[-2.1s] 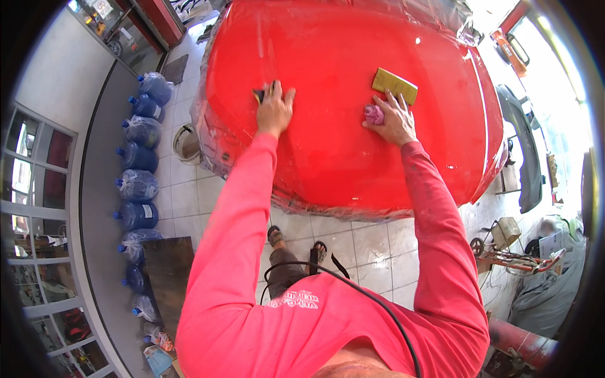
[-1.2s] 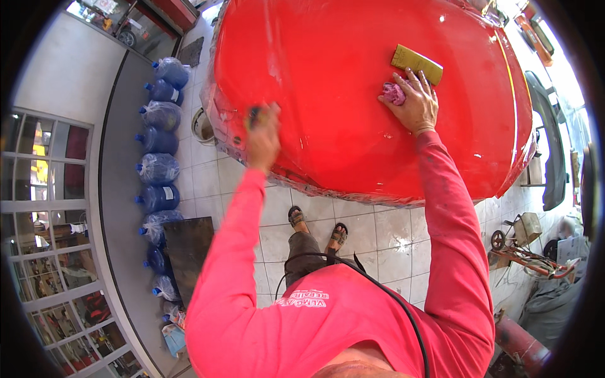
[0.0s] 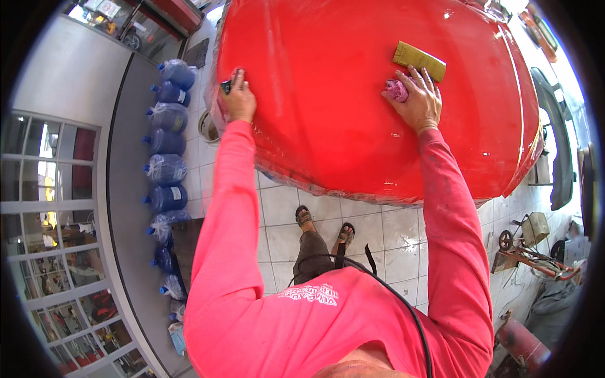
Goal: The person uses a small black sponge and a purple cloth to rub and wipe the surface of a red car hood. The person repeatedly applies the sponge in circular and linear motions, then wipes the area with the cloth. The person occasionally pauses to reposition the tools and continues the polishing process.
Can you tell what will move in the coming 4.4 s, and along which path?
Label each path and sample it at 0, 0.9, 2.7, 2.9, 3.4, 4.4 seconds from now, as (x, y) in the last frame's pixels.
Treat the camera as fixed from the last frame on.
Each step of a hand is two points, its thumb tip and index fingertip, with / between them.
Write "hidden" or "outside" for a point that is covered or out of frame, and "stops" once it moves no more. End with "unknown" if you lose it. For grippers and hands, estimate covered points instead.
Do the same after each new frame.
small black and yellow sponge: (228, 87) (243, 82) (289, 113) (281, 102) (276, 101) (312, 165)
purple cloth: (396, 91) (402, 94) (411, 101) (413, 99) (417, 99) (413, 89)
left hand: (254, 85)/(252, 71) (258, 86)/(259, 74) (308, 126)/(308, 106) (291, 115)/(296, 98) (287, 107)/(292, 91) (342, 165)/(320, 144)
right hand: (388, 96)/(402, 75) (391, 96)/(404, 76) (402, 102)/(416, 86) (403, 99)/(417, 82) (408, 97)/(422, 82) (402, 90)/(417, 73)

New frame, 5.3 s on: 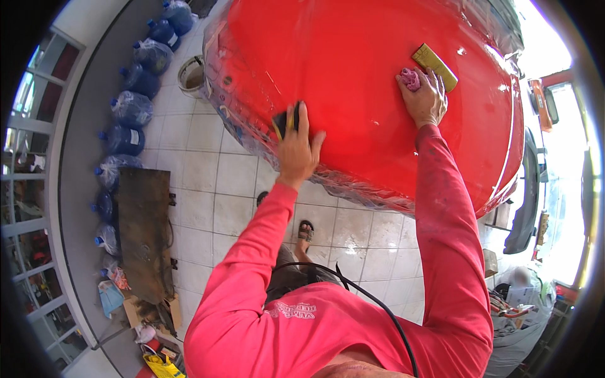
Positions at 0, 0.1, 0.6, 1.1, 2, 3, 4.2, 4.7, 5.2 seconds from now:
small black and yellow sponge: (285, 120) (275, 88) (273, 57) (268, 56) hidden (153, 163) (224, 5) (264, 8) (271, 34)
purple cloth: (409, 79) (406, 75) (400, 74) (397, 75) (424, 94) stops
left hand: (324, 131)/(299, 104) (317, 106)/(292, 79) (308, 75)/(287, 50) (288, 70)/(286, 51) (215, 249)/(211, 251) (151, 153)/(150, 153) (215, 8)/(226, 6) (245, 30)/(268, 12) (244, 36)/(254, 46)
right hand: (396, 77)/(415, 66) (393, 75)/(412, 64) (387, 74)/(404, 63) (388, 76)/(405, 66) (342, 100)/(378, 69) outside (256, 55)/(285, 48) (316, 71)/(352, 88) (313, 66)/(350, 85)

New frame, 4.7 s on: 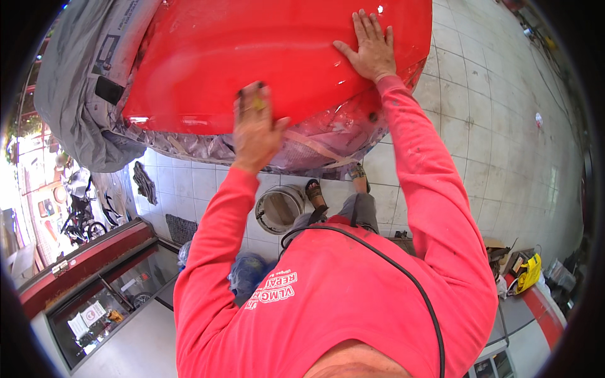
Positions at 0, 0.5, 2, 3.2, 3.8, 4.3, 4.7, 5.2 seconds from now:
small black and yellow sponge: (251, 95) (301, 77) (154, 102) (155, 101) (224, 206) hidden hidden hidden
purple cloth: outside outside outside outside (240, 211) (266, 235) (261, 226) (262, 261)
left hand: (279, 118)/(261, 88) (295, 114)/(315, 95) (176, 92)/(163, 87) (175, 88)/(165, 82) (224, 201)/(230, 195) (260, 230)/(259, 229) (256, 221)/(255, 218) (254, 257)/(253, 254)
right hand: (335, 42)/(356, 12) (334, 42)/(356, 11) outside outside (211, 68)/(209, 36) (237, 39)/(235, 16) (238, 45)/(236, 21) (232, 45)/(236, 19)

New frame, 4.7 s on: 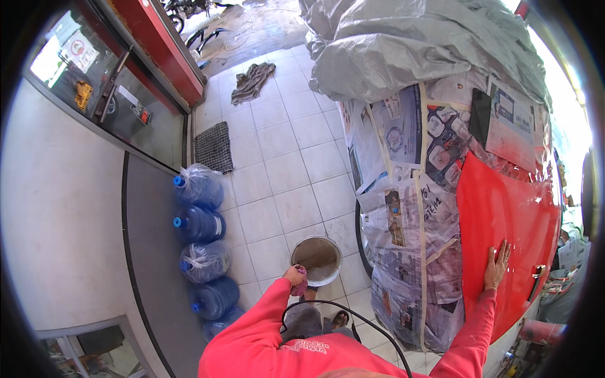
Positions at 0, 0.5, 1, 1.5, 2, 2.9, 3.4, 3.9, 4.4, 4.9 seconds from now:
purple cloth: (299, 281) (255, 293) (230, 291) (246, 152) (213, 164) (215, 80) (197, 111) (210, 43) (211, 39) (212, 35)
left hand: (305, 276)/(304, 270) (258, 285)/(256, 278) (232, 279)/(231, 273) (246, 154)/(252, 148) (217, 162)/(217, 165) (216, 80)/(218, 79) (201, 108)/(202, 111) (211, 41)/(213, 40) (208, 55)/(207, 59) (215, 32)/(215, 34)
right hand: (493, 249)/(506, 240) (489, 236)/(504, 230) (490, 203)/(501, 209) (493, 236)/(503, 243) (454, 250)/(467, 256) (318, 115)/(322, 122) (277, 41)/(285, 45) (270, 53)/(275, 58) (272, 30)/(275, 33) (252, 10)/(256, 13)

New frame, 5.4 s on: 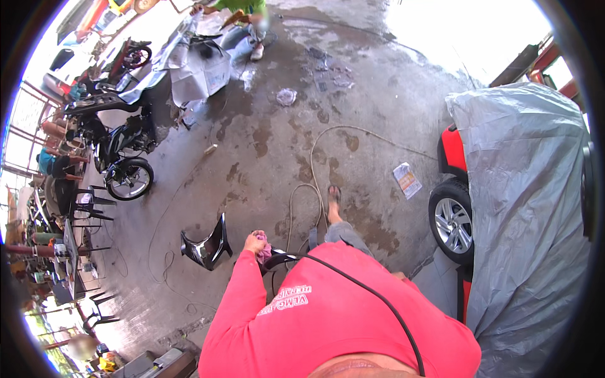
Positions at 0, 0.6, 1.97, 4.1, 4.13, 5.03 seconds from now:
purple cloth: (263, 248) hidden (333, 113) (421, 326) (424, 327) hidden
left hand: (261, 245)/(258, 238) (268, 215)/(264, 215) (342, 116)/(345, 120) (425, 328)/(422, 327) (423, 332)/(421, 331) (397, 371)/(397, 366)
right hand: (381, 273)/(381, 274) (373, 128)/(374, 130) (326, 234)/(321, 236) (340, 352)/(335, 350) (339, 353)/(335, 351) outside

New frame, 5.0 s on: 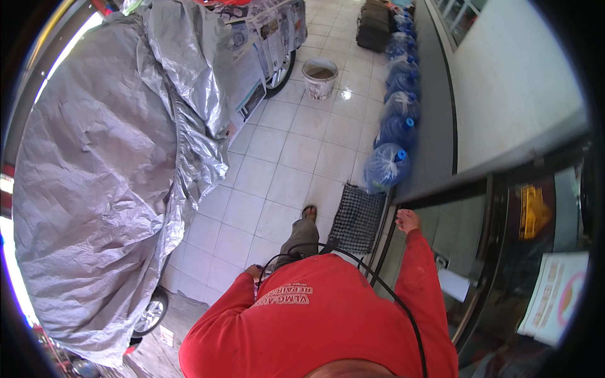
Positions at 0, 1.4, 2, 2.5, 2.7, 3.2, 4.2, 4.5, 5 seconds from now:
small black and yellow sponge: hidden hidden (302, 98) (308, 97) (310, 96) (316, 95) hidden hidden (273, 41)
purple cloth: hidden (321, 151) (314, 98) (320, 95) (322, 93) (327, 90) (320, 115) (319, 121) (276, 37)
left hand: (263, 273)/(261, 272) (319, 142)/(317, 147) (316, 92)/(312, 98) (377, 106)/(377, 109) (375, 110)/(373, 114) (323, 86)/(316, 93) (317, 120)/(309, 131) (313, 120)/(314, 124) (279, 36)/(265, 39)
right hand: (398, 213)/(396, 214) (377, 54)/(378, 55) (322, 12)/(318, 5) (251, 3)/outside (253, 13)/(244, 1) (254, 9)/outside outside outside (269, 0)/outside

